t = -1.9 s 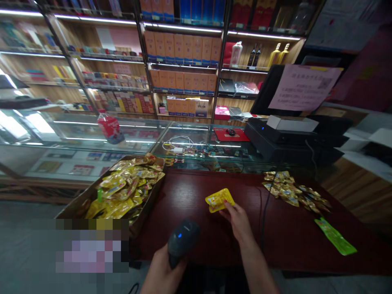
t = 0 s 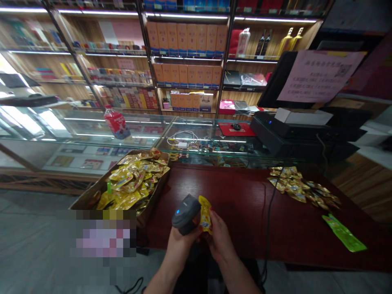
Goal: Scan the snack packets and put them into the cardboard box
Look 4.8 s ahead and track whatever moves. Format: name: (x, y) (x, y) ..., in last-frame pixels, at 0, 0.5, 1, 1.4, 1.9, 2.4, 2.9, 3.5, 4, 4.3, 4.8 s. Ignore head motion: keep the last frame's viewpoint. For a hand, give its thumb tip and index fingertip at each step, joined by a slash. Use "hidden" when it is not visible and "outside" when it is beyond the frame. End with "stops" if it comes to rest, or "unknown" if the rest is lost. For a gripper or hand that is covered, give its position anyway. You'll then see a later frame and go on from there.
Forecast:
black handheld barcode scanner: (186, 216) (190, 229) (194, 234) (187, 233) (188, 232) (190, 234) (192, 235) (193, 235) (177, 224) (178, 222) (177, 219)
yellow snack packet: (205, 214) (221, 199) (220, 200) (215, 199) (214, 200) (217, 199) (219, 202) (215, 202) (211, 197) (173, 164) hidden
left hand: (202, 226)/(196, 225) (199, 236)/(194, 242) (197, 251)/(198, 250) (192, 248)/(191, 251) (194, 246)/(190, 251) (194, 250)/(192, 251) (194, 248)/(196, 247) (194, 248)/(198, 240) (186, 232)/(184, 238) (186, 229)/(182, 234) (186, 225)/(181, 236)
right hand: (210, 208)/(203, 210) (224, 198)/(221, 199) (222, 198)/(221, 199) (216, 198)/(217, 199) (209, 208)/(215, 200) (211, 209)/(218, 198) (214, 213)/(217, 202) (211, 214)/(215, 203) (209, 203)/(210, 196) (172, 165)/(172, 163) (234, 177)/(234, 170)

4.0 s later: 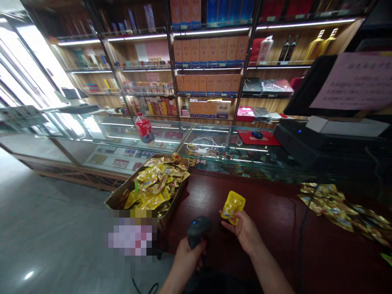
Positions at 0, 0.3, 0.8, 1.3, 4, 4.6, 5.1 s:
black handheld barcode scanner: (198, 230) (198, 228) (197, 225) (200, 224) (201, 225) (203, 235) (207, 237)
yellow snack packet: (233, 207) (195, 169) hidden hidden hidden hidden hidden
gold foil snack packet: hidden hidden hidden (291, 199) (266, 207) (242, 216) (252, 213)
left hand: (207, 241)/(204, 246) (206, 237)/(202, 242) (207, 233)/(201, 244) (209, 234)/(204, 246) (214, 233)/(206, 245) (213, 249)/(207, 251) (215, 252)/(209, 255)
right hand: (231, 213)/(231, 206) (194, 169)/(194, 168) (258, 188)/(258, 181) (293, 206)/(292, 198) (271, 214)/(269, 205) (253, 227)/(251, 212) (249, 216)/(250, 199)

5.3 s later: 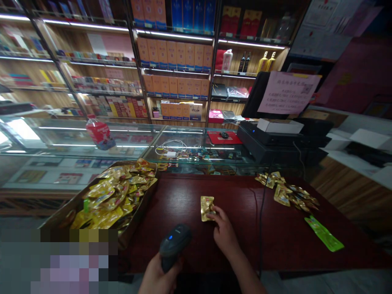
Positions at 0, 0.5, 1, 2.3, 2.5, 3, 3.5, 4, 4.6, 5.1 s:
black handheld barcode scanner: (175, 246) (181, 246) (179, 244) (166, 238) (161, 245) (165, 239) (169, 233) (172, 237) stops
gold foil snack packet: (208, 208) (207, 208) (218, 206) (121, 195) (88, 204) hidden hidden hidden hidden hidden
gold foil snack packet: (263, 179) (263, 179) (263, 179) (263, 179) (263, 179) (263, 179) (240, 184) (228, 208) (223, 215) (219, 218)
left hand: (184, 259)/(177, 264) (190, 261)/(183, 265) (185, 258)/(181, 259) (178, 240)/(175, 246) (178, 240)/(176, 248) unknown
right hand: (218, 228)/(207, 216) (206, 208)/(207, 190) (213, 212)/(215, 206) (115, 204)/(120, 197) (84, 217)/(92, 199) (242, 189)/(251, 184) (240, 186)/(239, 184) (220, 215)/(221, 208) (223, 218)/(224, 205) (215, 218)/(226, 202)

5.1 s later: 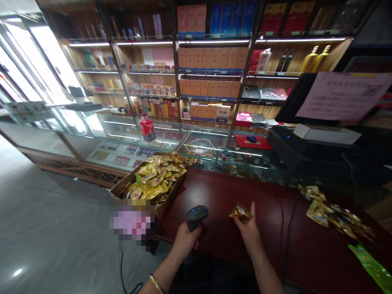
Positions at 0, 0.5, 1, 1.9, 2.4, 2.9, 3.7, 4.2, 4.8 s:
black handheld barcode scanner: (197, 217) (202, 219) (202, 215) (195, 214) (197, 213) (197, 215) (198, 222) (200, 220) (205, 216)
gold foil snack packet: (240, 213) (231, 204) (230, 202) hidden hidden hidden hidden hidden hidden
gold foil snack packet: (318, 213) (318, 213) (318, 213) (318, 213) (318, 213) (283, 209) (228, 203) stops
left hand: (203, 227)/(199, 230) (203, 235)/(203, 233) (206, 229)/(204, 229) (204, 221)/(199, 228) (206, 219)/(200, 230) (205, 223)/(201, 229) (202, 237)/(201, 235) (203, 234)/(203, 232) (208, 227)/(208, 226)
right hand: (236, 213)/(248, 203) (227, 210)/(232, 206) (228, 210)/(233, 205) (227, 181)/(227, 177) (281, 199)/(295, 199) unknown

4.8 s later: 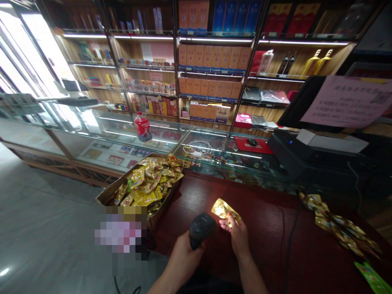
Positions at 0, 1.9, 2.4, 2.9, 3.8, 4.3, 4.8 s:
black handheld barcode scanner: (202, 229) hidden hidden (195, 228) (190, 235) stops
gold foil snack packet: hidden hidden (267, 216) (251, 214) (217, 210) stops
bunch of gold snack packets: (337, 224) hidden (297, 223) (286, 225) stops

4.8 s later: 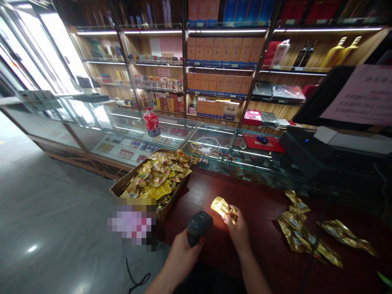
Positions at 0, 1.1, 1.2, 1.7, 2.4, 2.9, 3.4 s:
black handheld barcode scanner: (199, 227) (201, 226) (201, 225) (196, 222) (157, 237) (171, 250) (167, 256)
gold foil snack packet: (223, 208) (223, 209) (223, 208) (223, 208) (227, 212) (222, 208) (188, 173)
left hand: (202, 242)/(200, 241) (203, 241)/(203, 242) (204, 241)/(203, 242) (206, 234)/(202, 243) (159, 249)/(148, 226) (167, 270)/(170, 232) (166, 277)/(168, 240)
right hand: (228, 214)/(229, 206) (227, 215)/(228, 208) (226, 215)/(229, 209) (226, 215)/(229, 211) (226, 217)/(231, 212) (222, 212)/(229, 207) (187, 177)/(193, 173)

